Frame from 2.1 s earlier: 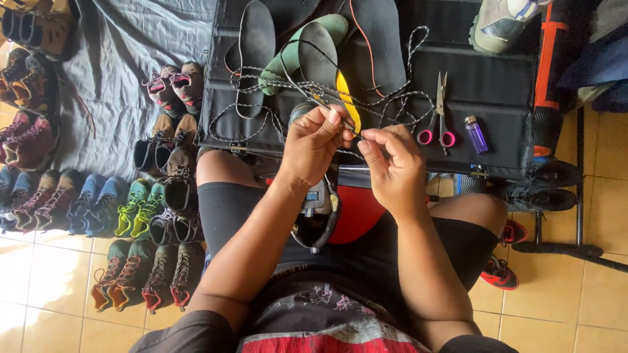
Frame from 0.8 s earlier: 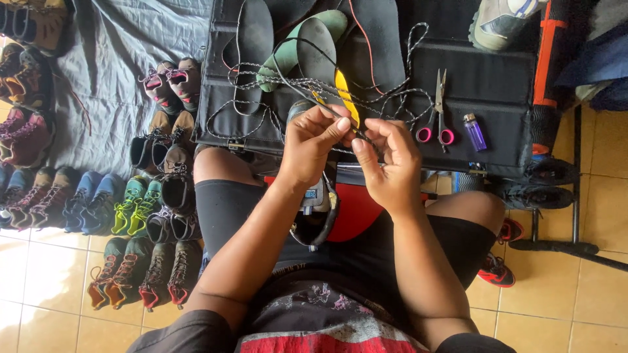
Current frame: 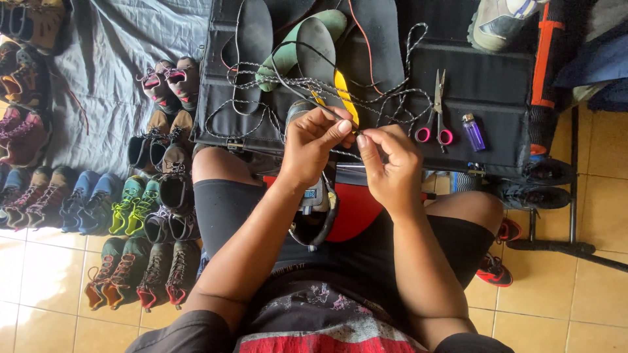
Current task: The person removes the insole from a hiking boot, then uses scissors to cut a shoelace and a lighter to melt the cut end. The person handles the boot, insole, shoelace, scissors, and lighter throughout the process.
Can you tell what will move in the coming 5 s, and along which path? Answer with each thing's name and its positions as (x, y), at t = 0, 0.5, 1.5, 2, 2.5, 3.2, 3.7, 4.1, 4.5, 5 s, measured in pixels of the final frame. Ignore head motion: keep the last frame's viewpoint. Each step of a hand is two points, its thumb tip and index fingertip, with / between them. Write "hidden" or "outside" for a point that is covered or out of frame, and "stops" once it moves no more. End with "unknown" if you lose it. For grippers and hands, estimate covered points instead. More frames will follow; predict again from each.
pink-handled scissors: (437, 112) (437, 112) (437, 112) (437, 112) (437, 112) (437, 112) (438, 111) (462, 108) (450, 119) (387, 144)
black-and-white speckled shoelace: (356, 134) (357, 137) (357, 134) (356, 135) (357, 134) (353, 148) (358, 156) (348, 156) (344, 153) (342, 151)
thin black tubing: (289, 42) (293, 39) (281, 57) (293, 49) (289, 45) (334, 62) (407, 92) (403, 84) (391, 81) (390, 94)
left hand: (350, 123)/(350, 116) (353, 128)/(353, 124) (354, 129)/(354, 125) (347, 121)/(352, 124) (351, 125)/(354, 122) (354, 117)/(352, 122) (376, 137)/(376, 128) (368, 123)/(370, 122) (358, 114)/(359, 115) (356, 118)/(361, 112)
right hand: (359, 136)/(360, 134) (358, 140)/(358, 141) (360, 137)/(358, 134) (364, 137)/(363, 136) (359, 137)/(362, 132) (393, 129)/(389, 134) (424, 135)/(446, 124) (438, 127)/(462, 115) (447, 165)/(435, 123) (394, 186)/(388, 154)

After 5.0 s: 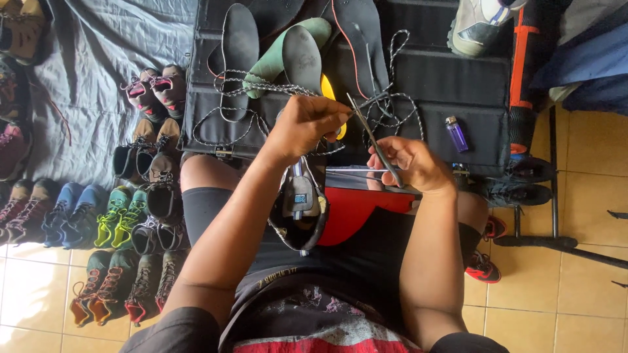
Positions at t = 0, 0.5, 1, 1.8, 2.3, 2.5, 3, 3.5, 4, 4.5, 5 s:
pink-handled scissors: (374, 143) (370, 141) (367, 139) (364, 132) (373, 121) (369, 122) (364, 113) stops
black-and-white speckled shoelace: (331, 151) (329, 153) (332, 149) (330, 147) (332, 147) (332, 148) (338, 150) (347, 128) stops
thin black tubing: (375, 94) (376, 93) (378, 89) (388, 56) (400, 55) (405, 55) (417, 55) stops
left hand: (343, 118)/(348, 112) (347, 123)/(349, 121) (348, 117)/(351, 118) (347, 110)/(347, 114) (332, 95)/(336, 107) (333, 99)/(338, 109) (340, 106)/(346, 108) (345, 111)/(352, 113) (346, 113)/(352, 115) (349, 117)/(352, 119) (344, 114)/(345, 117)
right hand: (382, 185)/(375, 153) (376, 179)/(374, 155) (369, 175)/(365, 149) (363, 168)/(365, 148) (381, 142)/(389, 137) (381, 144)/(387, 139) (352, 134)/(352, 125) (355, 130)/(350, 128) (354, 131)/(350, 132) (355, 131)/(349, 131) (352, 131)/(352, 127)

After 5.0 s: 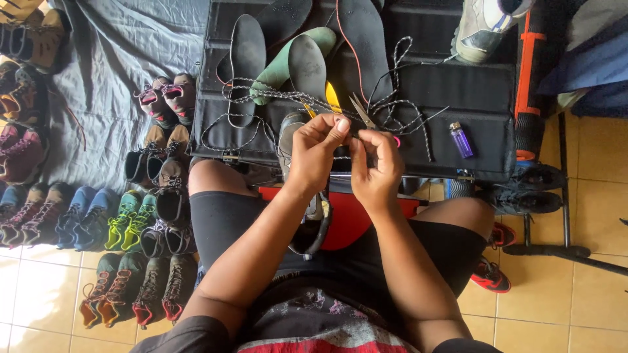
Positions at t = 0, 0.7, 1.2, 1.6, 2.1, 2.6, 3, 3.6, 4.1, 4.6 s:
purple lighter: (461, 140) (461, 140) (461, 140) (461, 140) (461, 140) (461, 140) (461, 140) (460, 133) (379, 138) (373, 138)
black-and-white speckled shoelace: (348, 138) (353, 138) (353, 137) (354, 138) (358, 145) (366, 144) (372, 138) (370, 133) (357, 128) (358, 133)
left hand: (347, 121)/(348, 123) (354, 126)/(353, 127) (352, 126)/(353, 128) (356, 129)/(355, 133) (358, 148)/(355, 153) (367, 148)/(369, 145) (364, 144)/(367, 143) (363, 139)/(366, 141) (351, 132)/(352, 137) (354, 136)/(355, 140)
right hand: (355, 137)/(355, 134) (358, 138)/(353, 135) (357, 139)/(356, 135) (354, 139)/(353, 137) (356, 146)/(357, 142) (381, 132)/(380, 136) (387, 130)/(392, 125) (458, 135)/(468, 135) (366, 142)/(364, 146) (359, 141)/(359, 154)

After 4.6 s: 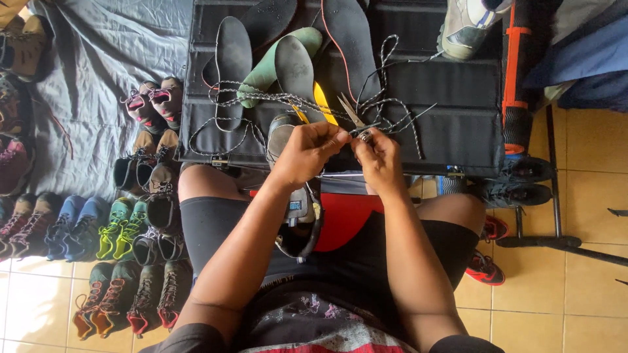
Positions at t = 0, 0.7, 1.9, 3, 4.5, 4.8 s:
purple lighter: (364, 137) (361, 136) (362, 136) (389, 134) (364, 136) (363, 135)
right hand: (351, 141)/(351, 154) (350, 142)/(352, 154) (351, 143)/(352, 154) (356, 140)/(381, 113) (352, 141)/(350, 149) (353, 142)/(350, 151)

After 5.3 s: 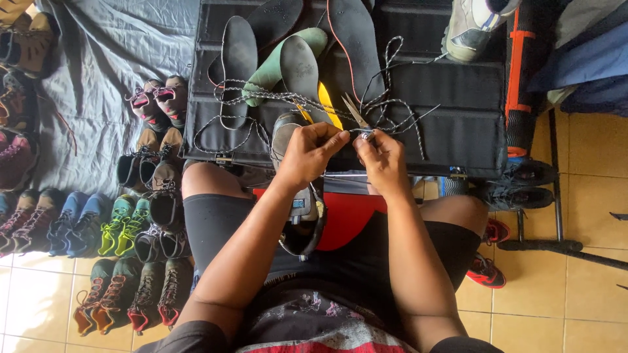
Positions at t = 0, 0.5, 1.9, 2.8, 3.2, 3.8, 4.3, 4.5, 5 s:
purple lighter: (367, 136) (385, 140) (400, 141) (398, 148) (394, 155) (381, 146) (373, 139) stops
black-and-white speckled shoelace: (350, 131) (351, 132) (357, 147) (359, 146) (359, 150) (351, 137) stops
left hand: (347, 135)/(345, 144) (347, 136)/(345, 146) (348, 153)/(349, 154) (352, 150)/(354, 155) (352, 154)/(356, 156) (345, 145)/(345, 147) stops
right hand: (358, 143)/(355, 152) (355, 147)/(366, 129) (374, 130)/(369, 129) (370, 136)/(368, 136) (357, 150)/(361, 140) (366, 138)/(361, 145) (357, 142)/(357, 147) stops

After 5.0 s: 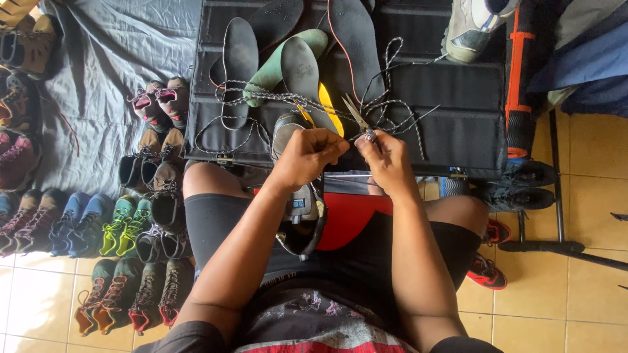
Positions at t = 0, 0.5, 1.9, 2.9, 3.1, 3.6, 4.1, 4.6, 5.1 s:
purple lighter: (371, 137) (373, 138) (404, 150) (443, 124) (447, 126) (452, 143) stops
black-and-white speckled shoelace: (350, 140) (350, 141) (356, 148) (328, 127) (331, 108) (307, 114) (313, 92) (334, 89) (334, 95)
left hand: (345, 147)/(345, 149) (343, 147)/(344, 150) (344, 154)/(347, 156) (328, 128)/(331, 134) (333, 115)/(334, 118) (246, 70)/(250, 82) (109, 108)/(115, 110) (320, 72)/(330, 81) (227, 49)/(237, 56)
right hand: (358, 142)/(357, 150) (358, 140)/(358, 148) (367, 142)/(392, 108) (425, 127)/(434, 127) (440, 130)/(450, 126) (345, 137)/(343, 131) (497, 51)/(502, 44) (337, 86)/(336, 93) (442, 123)/(434, 118)

